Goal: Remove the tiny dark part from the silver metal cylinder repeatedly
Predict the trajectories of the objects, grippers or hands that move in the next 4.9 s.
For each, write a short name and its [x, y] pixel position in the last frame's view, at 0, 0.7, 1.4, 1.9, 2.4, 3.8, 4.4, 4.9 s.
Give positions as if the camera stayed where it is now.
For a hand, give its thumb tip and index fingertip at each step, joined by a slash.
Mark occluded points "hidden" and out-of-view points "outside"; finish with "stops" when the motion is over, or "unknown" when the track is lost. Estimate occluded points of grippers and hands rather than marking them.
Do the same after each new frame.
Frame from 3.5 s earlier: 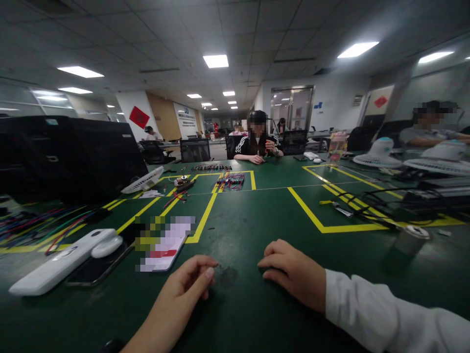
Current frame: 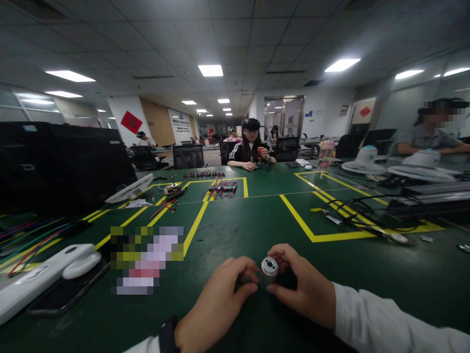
silver metal cylinder: [269, 272] [353, 250] [396, 250] [396, 250] [396, 250] [273, 270] [260, 273] [263, 275]
left hand: [254, 287]/[262, 277] [195, 287]/[197, 283] [190, 285]/[191, 283] [190, 287]/[191, 285] [190, 284]/[192, 282] [189, 286]/[190, 282] [252, 272]/[251, 264] [259, 258]/[260, 262]
right hand: [274, 291]/[268, 260] [349, 256]/[352, 236] [319, 282]/[308, 260] [292, 270]/[285, 266] [400, 238]/[402, 236] [280, 283]/[275, 260] [270, 293]/[258, 267] [267, 292]/[260, 259]

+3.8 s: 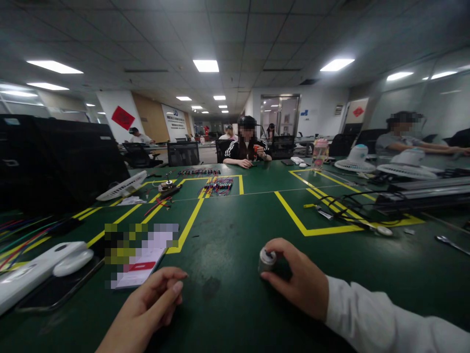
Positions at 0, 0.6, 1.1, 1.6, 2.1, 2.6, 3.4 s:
silver metal cylinder: [267, 262] [254, 265] [257, 266] [260, 263] [287, 250] [383, 241] [380, 241]
left hand: [184, 280]/[186, 277] [246, 265]/[246, 258] [253, 252]/[255, 255] [248, 276]/[255, 272] [221, 266]/[227, 260] [179, 284]/[182, 284] [182, 284]/[185, 285]
right hand: [273, 274]/[269, 254] [264, 285]/[253, 260] [261, 284]/[254, 252] [269, 281]/[260, 252] [290, 258]/[285, 237] [379, 239]/[386, 228] [303, 247]/[297, 242]

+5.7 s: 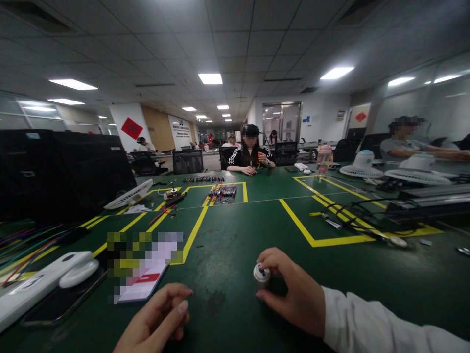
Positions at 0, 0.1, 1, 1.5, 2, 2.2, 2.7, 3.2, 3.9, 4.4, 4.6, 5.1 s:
silver metal cylinder: [261, 277] [261, 277] [264, 278] [269, 276] [322, 252] [378, 249] [407, 255] [407, 255] [407, 255] [407, 255] [406, 253] [308, 256]
right hand: [266, 296]/[262, 273] [265, 299]/[263, 267] [260, 299]/[262, 272] [271, 295]/[270, 269] [318, 259]/[319, 243] [372, 256]/[376, 240] [310, 280]/[299, 256] [304, 264]/[295, 262] [409, 238]/[404, 236] [415, 238]/[395, 236] [417, 246]/[406, 229] [312, 265]/[311, 243]

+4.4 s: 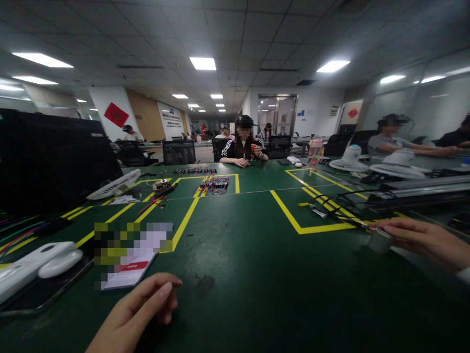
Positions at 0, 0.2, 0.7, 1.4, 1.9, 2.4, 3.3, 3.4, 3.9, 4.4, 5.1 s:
silver metal cylinder: [380, 240] [382, 238] [294, 241] [249, 258] [252, 255] [255, 256] [383, 239] stops
tiny dark part: [245, 270] [245, 270] [245, 270] [245, 270] [239, 227] [241, 240] [244, 269] stops
left hand: [172, 284]/[178, 284] [171, 285]/[179, 287] [174, 281]/[180, 287] [231, 268]/[234, 266] [238, 230]/[242, 230] [243, 270]/[248, 263] [165, 284]/[170, 283] [171, 283]/[175, 281] [168, 286]/[173, 287] stops
right hand: [390, 224]/[373, 224] [391, 232]/[383, 217] [298, 250]/[298, 230] [251, 273]/[249, 249] [257, 270]/[253, 250] [258, 271]/[253, 249] [364, 246]/[378, 216] [329, 261]/[322, 235] [278, 241]/[269, 239] [387, 230]/[387, 226] [390, 225]/[389, 224]

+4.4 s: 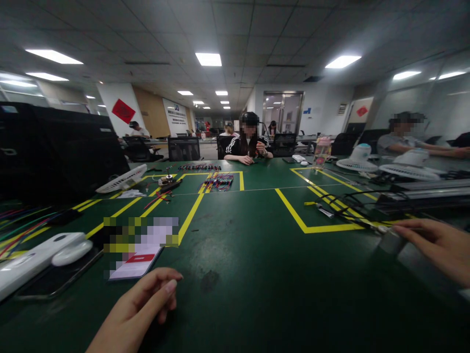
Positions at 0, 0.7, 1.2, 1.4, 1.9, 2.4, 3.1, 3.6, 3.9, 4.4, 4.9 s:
silver metal cylinder: [392, 242] [392, 242] [366, 235] [355, 232] [258, 256] [259, 255] [270, 247] [395, 241] [397, 242] [402, 245] [402, 245]
left hand: [176, 279]/[180, 278] [177, 280]/[179, 279] [178, 279]/[180, 279] [181, 278]/[185, 279] [185, 276]/[188, 275] [261, 243]/[261, 240] [243, 257]/[243, 237] [166, 272]/[173, 269] [173, 270]/[178, 270] stops

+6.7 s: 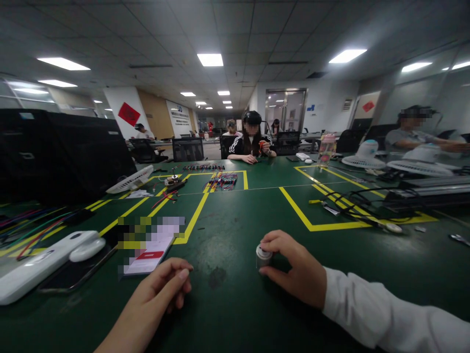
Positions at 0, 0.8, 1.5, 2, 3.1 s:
silver metal cylinder: [264, 258] [265, 258] [330, 235] hidden [409, 243]
tiny dark part: hidden [252, 243] [255, 267] [255, 267] hidden
left hand: [190, 267]/[193, 270] [249, 243]/[251, 242] [217, 254]/[225, 243] [186, 269]/[187, 269] [187, 272]/[189, 271]
right hand: [267, 273]/[262, 252] [268, 272]/[267, 239] [329, 240]/[332, 221] [362, 246]/[364, 227] [414, 232]/[419, 231]

